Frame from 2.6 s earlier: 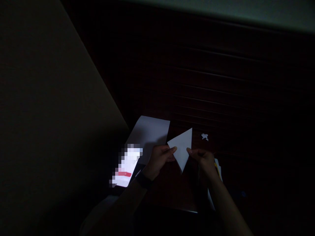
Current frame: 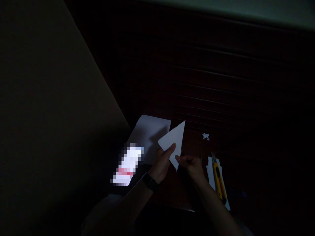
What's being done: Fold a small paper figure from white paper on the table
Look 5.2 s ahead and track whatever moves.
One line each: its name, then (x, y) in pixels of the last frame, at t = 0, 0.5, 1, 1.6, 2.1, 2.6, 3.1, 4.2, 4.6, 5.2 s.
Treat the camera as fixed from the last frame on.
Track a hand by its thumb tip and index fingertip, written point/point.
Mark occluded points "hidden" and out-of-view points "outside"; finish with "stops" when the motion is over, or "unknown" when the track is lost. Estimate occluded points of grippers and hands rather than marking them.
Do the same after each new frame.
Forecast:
folded white paper square: (174, 142) (171, 140) (162, 134) (168, 138) (184, 148) (184, 155) (185, 151) (171, 160) (168, 149) (193, 162)
left hand: (175, 146)/(176, 142) (172, 144)/(173, 141) (165, 137)/(165, 133) (171, 142)/(171, 136) (187, 159)/(186, 150) (179, 150)/(179, 147) (174, 146)/(175, 146) (170, 145)/(169, 146) (162, 138)/(159, 141) (177, 151)/(179, 149)
right hand: (179, 158)/(178, 164) (177, 160)/(174, 164) (181, 160)/(177, 163) (187, 157)/(185, 158) (194, 150)/(193, 151) (198, 150)/(196, 150) (196, 149)/(194, 148) (188, 162)/(186, 163) (199, 159)/(196, 157) (198, 152)/(199, 151)

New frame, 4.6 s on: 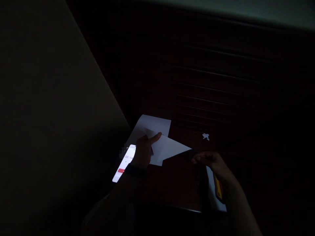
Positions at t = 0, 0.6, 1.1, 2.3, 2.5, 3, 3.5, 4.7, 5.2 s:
folded white paper square: (166, 148) (192, 161) (193, 164) (193, 160) (191, 156) (189, 149) (189, 148) (183, 146) (186, 153)
left hand: (160, 136)/(158, 140) (175, 149)/(177, 148) (182, 162)/(183, 163) (188, 175)/(190, 148) (189, 171)/(188, 145) (190, 167)/(186, 143) (189, 161)/(188, 144) (173, 143)/(176, 140) (172, 148)/(174, 144)
right hand: (197, 158)/(195, 156) (197, 151)/(198, 150) (197, 150)/(197, 150) (197, 144)/(194, 146) (204, 141)/(195, 144) (201, 142)/(191, 141) (201, 143)/(192, 143) (193, 156)/(191, 148) (203, 157)/(199, 147)

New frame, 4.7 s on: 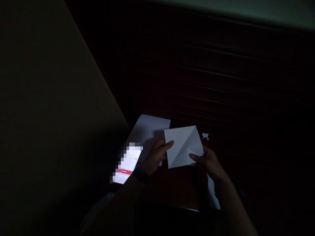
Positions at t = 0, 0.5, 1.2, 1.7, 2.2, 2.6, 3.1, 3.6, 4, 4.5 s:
folded white paper square: (183, 146) (186, 153) (183, 156) (178, 157) (176, 161) (174, 154) (173, 161) (170, 158) (171, 158) (174, 153)
left hand: (173, 143)/(177, 140) (172, 148)/(174, 144) (168, 143)/(170, 144) (178, 151)/(178, 145) (173, 144)/(174, 148) (158, 130)/(165, 138) (163, 135)/(169, 141) (159, 133)/(165, 140) (159, 133)/(164, 139) (158, 130)/(165, 137)
right hand: (193, 156)/(191, 148) (203, 157)/(199, 147) (206, 157)/(203, 154) (188, 158)/(185, 153) (187, 160)/(188, 166) (204, 154)/(203, 157) (187, 173)/(186, 147) (181, 173)/(179, 150) (182, 172)/(181, 149) (183, 166)/(184, 147)

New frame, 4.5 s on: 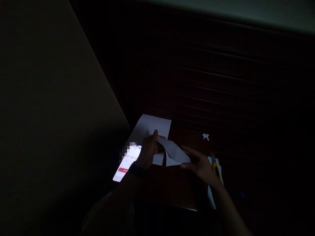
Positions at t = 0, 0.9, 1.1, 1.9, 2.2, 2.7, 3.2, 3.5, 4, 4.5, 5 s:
folded white paper square: (174, 153) (181, 150) (182, 156) (185, 158) (183, 143) (178, 149) (178, 154) (176, 162) (177, 167) (177, 171) (178, 172)
left hand: (158, 130)/(165, 137) (175, 153)/(178, 145) (175, 155)/(177, 152) (171, 144)/(175, 138) (170, 140)/(172, 139) (176, 146)/(175, 147) (175, 144)/(175, 144) (179, 150)/(177, 140) (182, 155)/(179, 146) (181, 153)/(181, 147) (181, 153)/(180, 149)
right hand: (183, 166)/(184, 147) (193, 151)/(188, 149) (192, 156)/(189, 152) (195, 157)/(192, 154) (191, 152)/(188, 146) (189, 150)/(186, 147) (187, 152)/(185, 151) (186, 150)/(188, 141) (187, 150)/(188, 151) (186, 152)/(187, 155) (186, 152)/(187, 156)

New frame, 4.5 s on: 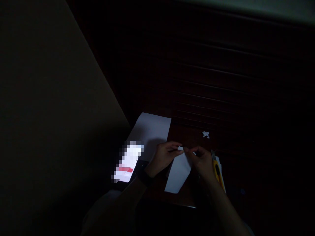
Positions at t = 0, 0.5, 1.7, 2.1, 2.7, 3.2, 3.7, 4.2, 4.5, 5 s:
right hand: (188, 150)/(189, 154) (188, 151)/(189, 154) (188, 151)/(189, 154) (188, 151)/(189, 154) (188, 151)/(189, 154) (189, 150)/(190, 147) (190, 150)/(191, 146) (187, 152)/(188, 145) (188, 151)/(188, 148) (191, 149)/(192, 154)

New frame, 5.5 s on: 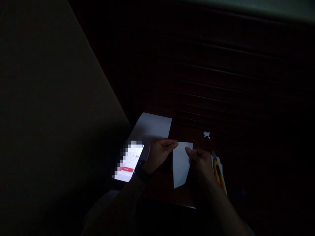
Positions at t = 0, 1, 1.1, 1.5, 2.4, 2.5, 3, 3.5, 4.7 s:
folded white paper square: (182, 164) (178, 157) (179, 157) (182, 155) (181, 168) (181, 168) (178, 163) (180, 160) (183, 150)
left hand: (178, 143)/(179, 142) (172, 139)/(172, 136) (172, 139)/(172, 134) (177, 142)/(179, 141) (180, 147)/(182, 142) (180, 147)/(183, 143) (176, 143)/(178, 140) (174, 140)/(174, 134) (177, 144)/(178, 145)
right hand: (189, 150)/(191, 157) (188, 151)/(186, 153) (189, 151)/(186, 154) (192, 149)/(189, 151) (187, 151)/(186, 153) (188, 151)/(186, 152) (185, 152)/(184, 156) (187, 152)/(186, 156) (191, 150)/(190, 155)

